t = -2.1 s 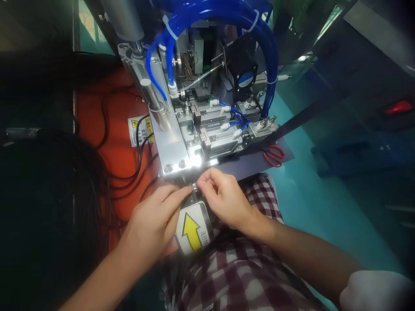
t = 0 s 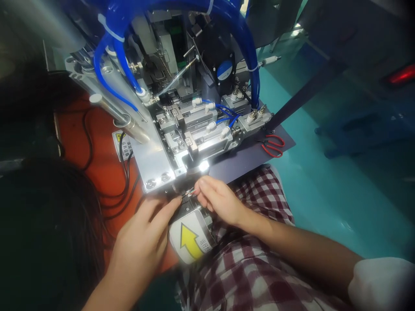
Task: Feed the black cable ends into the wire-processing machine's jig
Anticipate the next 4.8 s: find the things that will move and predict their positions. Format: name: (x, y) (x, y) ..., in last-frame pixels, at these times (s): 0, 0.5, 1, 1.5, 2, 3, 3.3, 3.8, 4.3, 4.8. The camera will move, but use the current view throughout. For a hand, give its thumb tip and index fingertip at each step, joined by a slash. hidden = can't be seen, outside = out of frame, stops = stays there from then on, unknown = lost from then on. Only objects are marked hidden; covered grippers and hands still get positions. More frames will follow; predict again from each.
right hand: (195, 183)/(197, 197) (195, 191)/(195, 192) (194, 187)/(196, 197) (192, 188)/(197, 196) (191, 185)/(196, 195) (188, 188)/(195, 196) (190, 189)/(195, 195) (196, 181)/(196, 193) (190, 190)/(194, 195) (187, 187)/(194, 194)

